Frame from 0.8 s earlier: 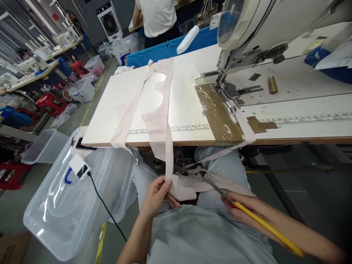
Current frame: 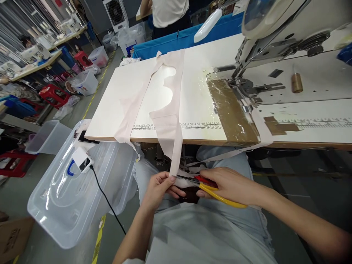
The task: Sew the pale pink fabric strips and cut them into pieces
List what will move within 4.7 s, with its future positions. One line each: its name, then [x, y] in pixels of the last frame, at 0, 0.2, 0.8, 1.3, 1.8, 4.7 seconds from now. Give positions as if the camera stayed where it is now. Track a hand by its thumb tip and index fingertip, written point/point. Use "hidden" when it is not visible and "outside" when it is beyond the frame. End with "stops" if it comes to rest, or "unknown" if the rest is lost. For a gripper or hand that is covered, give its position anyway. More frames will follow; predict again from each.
scissors with red and yellow handles: [202, 185] [202, 185] [205, 186] [258, 202] [233, 200] hidden
pale pink fabric strip: [168, 121] [168, 120] [170, 114] [152, 108] [149, 115] [170, 122]
left hand: [176, 175]/[175, 182] [176, 176]/[174, 183] [172, 170]/[169, 168] [148, 166]/[146, 170] [199, 185]/[194, 191] [187, 184]/[182, 188]
right hand: [194, 191]/[212, 187] [194, 192]/[214, 188] [198, 190]/[218, 189] [240, 202]/[258, 210] [219, 206]/[235, 207] unknown

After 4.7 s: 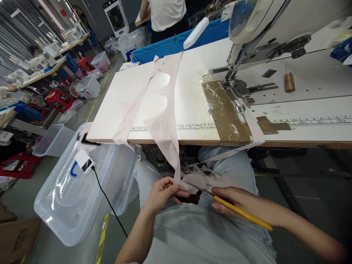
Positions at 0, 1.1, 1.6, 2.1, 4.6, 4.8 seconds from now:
scissors with red and yellow handles: hidden [198, 191] [226, 197] [224, 198] hidden [303, 214]
pale pink fabric strip: [165, 123] [163, 125] [165, 124] [155, 116] [237, 193] [226, 189]
left hand: [181, 183]/[178, 187] [177, 184]/[175, 190] [180, 171]/[187, 169] [174, 180]/[170, 183] [145, 159]/[148, 156] [191, 199]/[188, 206]

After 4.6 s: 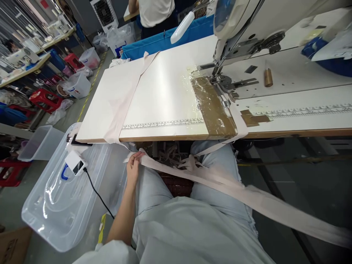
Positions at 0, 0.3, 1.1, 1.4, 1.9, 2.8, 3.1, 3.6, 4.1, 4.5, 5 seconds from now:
scissors with red and yellow handles: hidden [281, 197] [207, 179] [204, 185] [197, 180] [199, 182] [200, 182] [213, 187] [212, 190] [193, 177] [194, 182]
pale pink fabric strip: [225, 183] [214, 180] [189, 198] [176, 184] [166, 173] [165, 177] [165, 177] [165, 177] hidden hidden hidden
pale pink fabric strip: [122, 109] [122, 109] [122, 109] [122, 109] [122, 109] [122, 109] [120, 105] [118, 125] [170, 112] [161, 109] [163, 108]
left hand: [139, 157]/[142, 154] [184, 192]/[181, 199] [182, 180]/[178, 184] [174, 173]/[173, 180] [171, 170]/[170, 178] [162, 172]/[164, 168] [130, 154]/[134, 153] [121, 177]/[125, 183] [163, 189]/[159, 196] [174, 192]/[173, 198] [174, 176]/[172, 181]

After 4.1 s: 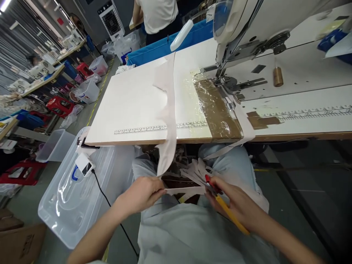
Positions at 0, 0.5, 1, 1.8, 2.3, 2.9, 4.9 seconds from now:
scissors with red and yellow handles: [217, 196] [195, 181] [198, 187] [201, 195] [200, 196] [203, 197] hidden
pale pink fabric strip: [168, 117] [160, 114] [163, 114] [162, 111] [163, 111] [164, 111] [152, 126]
left hand: [165, 192]/[162, 200] [177, 197]/[176, 202] [176, 180]/[175, 185] [178, 180]/[176, 188] [178, 182]/[176, 189] [180, 185]/[179, 192] [160, 171]/[160, 175]
right hand: [206, 195]/[214, 197] [191, 179]/[196, 179] unknown

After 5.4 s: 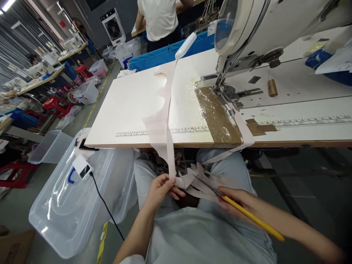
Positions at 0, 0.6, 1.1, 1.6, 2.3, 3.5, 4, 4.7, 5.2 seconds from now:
scissors with red and yellow handles: hidden [197, 190] [196, 188] [199, 192] [210, 193] [227, 192] [229, 193] [216, 196] [209, 190]
pale pink fabric strip: [160, 125] [160, 130] [160, 128] [162, 125] [161, 129] [165, 132] [143, 125] [149, 122] [149, 122]
left hand: [177, 177]/[176, 183] [172, 181]/[173, 188] [171, 181]/[173, 188] [166, 174]/[164, 170] [175, 175]/[175, 186] [178, 177]/[177, 182] [144, 224]/[145, 228] [185, 177]/[185, 183] [182, 177]/[182, 185]

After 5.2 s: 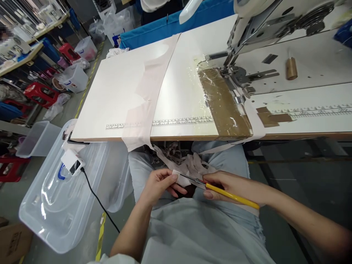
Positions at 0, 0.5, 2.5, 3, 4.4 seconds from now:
scissors with red and yellow handles: [209, 186] [206, 186] [227, 202] [192, 183] [229, 192]
pale pink fabric strip: [143, 111] [143, 112] [154, 119] [155, 121] hidden
left hand: [180, 174]/[180, 180] [179, 174]/[180, 180] [171, 177]/[172, 181] [166, 178]/[168, 184] unknown
right hand: [198, 196]/[217, 191] [197, 191]/[217, 190] [211, 207]/[226, 206] [185, 193]/[202, 185] [212, 192]/[230, 196]

